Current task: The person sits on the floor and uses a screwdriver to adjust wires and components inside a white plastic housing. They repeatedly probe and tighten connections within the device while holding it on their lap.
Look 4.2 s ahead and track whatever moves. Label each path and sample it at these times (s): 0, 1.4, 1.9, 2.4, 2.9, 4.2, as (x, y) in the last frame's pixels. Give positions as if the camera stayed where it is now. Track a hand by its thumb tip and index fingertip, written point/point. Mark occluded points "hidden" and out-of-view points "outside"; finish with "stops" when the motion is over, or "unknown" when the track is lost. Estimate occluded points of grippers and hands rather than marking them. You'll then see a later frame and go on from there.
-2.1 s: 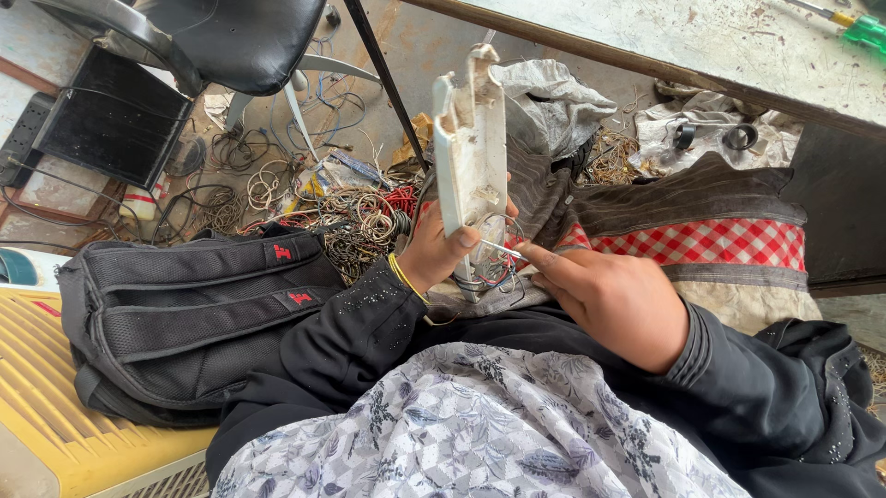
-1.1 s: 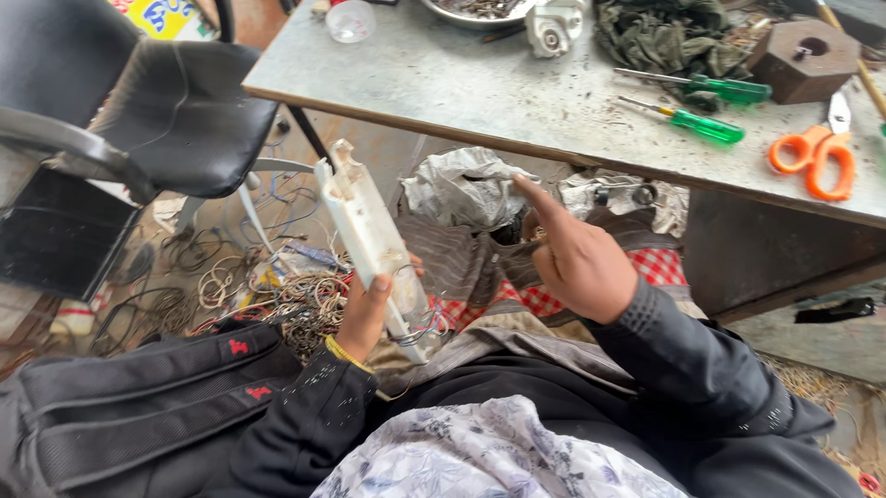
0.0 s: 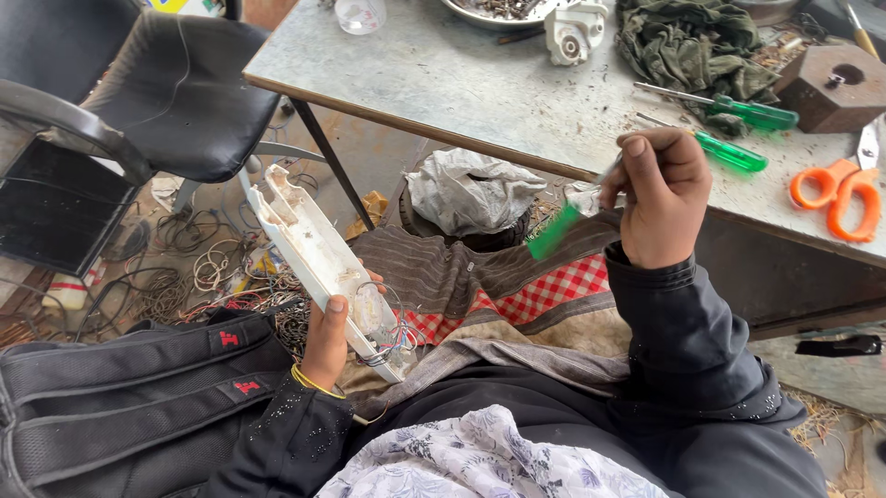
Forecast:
white plastic housing: (328, 270) (323, 279) (323, 273) (344, 287) (349, 289) (371, 305)
short green screwdriver: (576, 210) (504, 104) stops
green screwdriver with yellow collar: (706, 144) (676, 134) (476, 296) (427, 355) (436, 363) (444, 368)
left hand: (337, 299)/(364, 270) (331, 306)/(354, 278) (317, 327)/(361, 276) (330, 349)/(379, 282) (339, 354)/(384, 284) (379, 367)/(400, 314)
right hand: (639, 142)/(634, 149) (681, 162)/(683, 150) (494, 316)/(478, 288) (445, 359)/(421, 352) (452, 345)/(426, 364) (451, 372)/(432, 353)

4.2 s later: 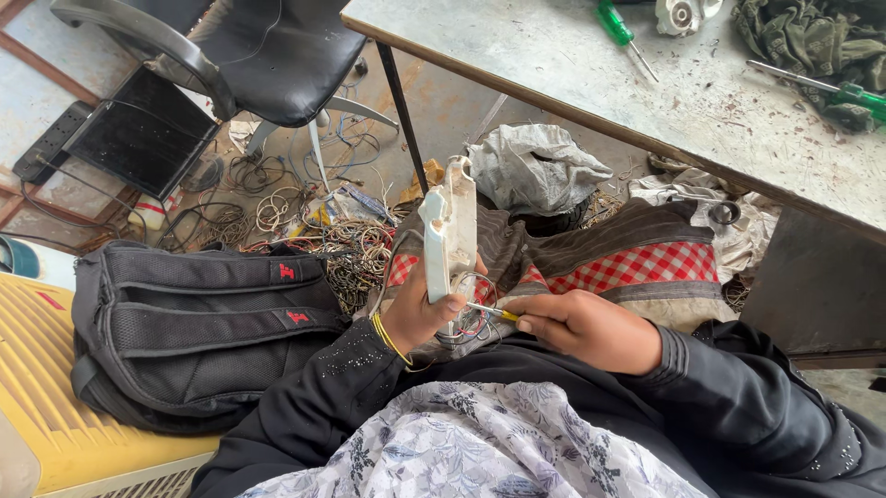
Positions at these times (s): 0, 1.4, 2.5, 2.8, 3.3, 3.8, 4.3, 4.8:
white plastic housing: (453, 246) (429, 276) (457, 294) (473, 309) (464, 285) (449, 248) (454, 224) (452, 222)
green screwdriver with yellow collar: (515, 320) (538, 225) (540, 262) (553, 270) (555, 264) (582, 294) (558, 350) (507, 356)
left hand: (457, 303)/(476, 262) (445, 260)/(469, 276) (465, 271)/(489, 283) (479, 291)/(496, 265) (476, 263)/(501, 290) (444, 224)/(490, 237) (399, 229)/(483, 212) (411, 246)/(480, 208)
right hand: (520, 325)/(502, 305) (613, 229)/(599, 217) (567, 281)/(550, 258) (570, 277)/(559, 262) (572, 282)/(552, 259) (605, 262)/(599, 222) (576, 293)/(559, 318) (513, 398)/(487, 356)

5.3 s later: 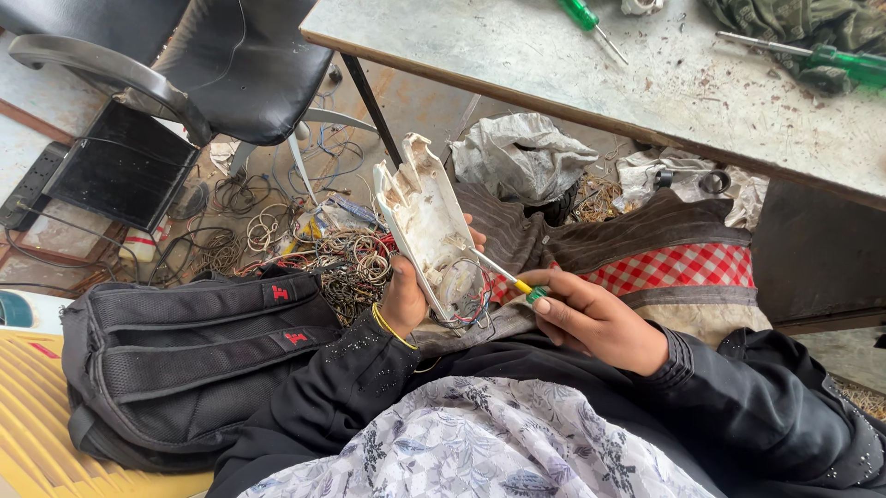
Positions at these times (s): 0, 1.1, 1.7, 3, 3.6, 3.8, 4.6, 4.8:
white plastic housing: (431, 232) (420, 228) (427, 225) (419, 230) (426, 234) (442, 246) (461, 243) (454, 238)
green screwdriver with yellow collar: (526, 290) (587, 446) (622, 466) (503, 306) (502, 311) (509, 320) (524, 310) (521, 306)
left hand: (393, 266)/(464, 217) (393, 261)/(459, 215) (396, 258)/(459, 217) (380, 270)/(454, 221) (395, 281)/(455, 227) (424, 295)/(469, 248) (448, 293)/(464, 231) (446, 287)/(455, 225)
right hand: (541, 302)/(514, 285) (613, 486)/(571, 491) outside (523, 318)/(497, 298) (525, 317)/(498, 307) (523, 331)/(499, 309) (535, 320)/(535, 298) (532, 324)/(532, 295)

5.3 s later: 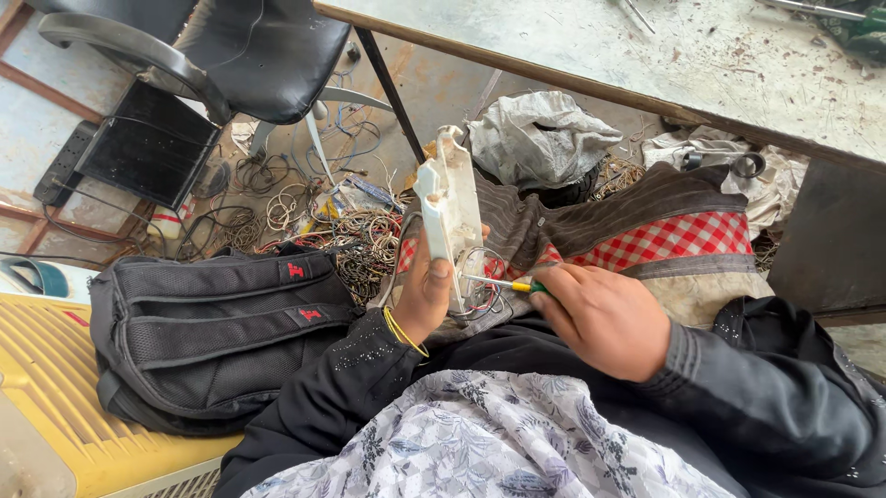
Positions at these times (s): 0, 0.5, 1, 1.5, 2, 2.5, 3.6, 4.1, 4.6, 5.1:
right hand: (536, 306)/(541, 280) (535, 308)/(551, 289) (537, 315)/(543, 282) (548, 314)/(531, 284) (548, 307)/(548, 281) (538, 301)/(544, 274) (556, 312)/(524, 266) (551, 313)/(521, 262) (530, 308)/(539, 288) (535, 306)/(534, 274)

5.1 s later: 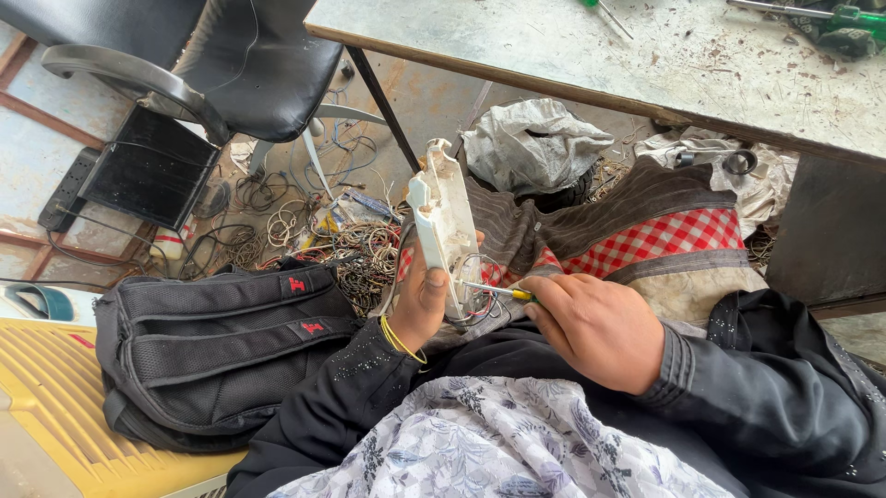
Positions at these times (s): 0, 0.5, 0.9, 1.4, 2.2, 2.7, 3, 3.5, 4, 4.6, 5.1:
white plastic housing: (446, 230) (445, 227) (448, 229) (464, 223) (486, 220) (480, 208) (461, 190) (354, 187) (344, 190) (355, 188) (584, 325)
green screwdriver with yellow collar: (525, 295) (526, 294) (527, 289) (541, 300) (550, 309) (570, 297) (588, 293) (577, 290) (576, 294) (575, 300) (582, 287)
left hand: (437, 279)/(454, 220) (436, 275)/(458, 222) (437, 276)/(470, 227) (453, 271)/(481, 220) (470, 272)/(501, 215) (456, 253)/(505, 214) (430, 243)/(498, 200) (310, 221)/(418, 166) (287, 213)/(374, 153) (309, 210)/(378, 154) (571, 387)/(572, 273)
right hand: (530, 316)/(527, 283) (532, 314)/(525, 281) (544, 315)/(534, 276) (560, 324)/(553, 295) (553, 331)/(553, 302) (571, 317)/(573, 291) (568, 305)/(578, 282) (553, 299)/(539, 297) (554, 296)/(537, 293) (555, 300)/(540, 304) (530, 293)/(504, 282)

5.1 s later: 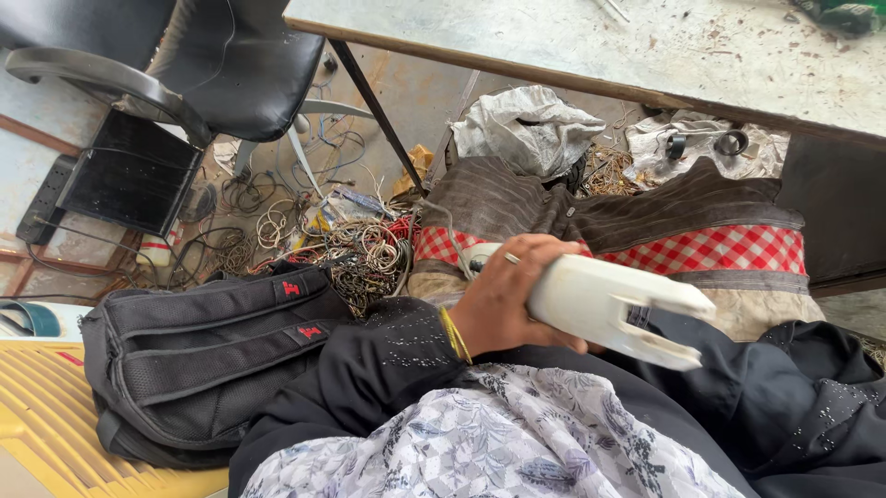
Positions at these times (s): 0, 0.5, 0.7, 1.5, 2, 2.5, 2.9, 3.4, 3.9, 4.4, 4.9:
white plastic housing: (588, 297) (339, 185) (373, 192) (374, 211) (367, 205) (378, 209) (379, 205) (383, 203) (383, 204) (382, 208) (394, 209)
green screwdriver with yellow collar: (580, 269) (587, 253) (604, 233) (757, 20) (551, 285) (508, 308) (505, 309) (504, 310) (482, 302) stops
left hand: (579, 359)/(574, 247) (316, 219)/(369, 160) (334, 204)/(394, 167) (349, 218)/(389, 185) (335, 223)/(402, 192) (339, 219)/(407, 185) (339, 218)/(407, 184) (348, 214)/(411, 189) (341, 203)/(406, 188) (348, 205)/(405, 194) (359, 203)/(417, 198)
right hand: (531, 277)/(505, 268) (563, 252)/(539, 242) (586, 233)/(545, 214) (737, 1)/outside (561, 298)/(536, 273) (516, 313)/(500, 309) (515, 311)/(497, 309) (508, 301)/(492, 311) (492, 313)/(480, 297) (490, 310)/(492, 299) (510, 320)/(483, 296)

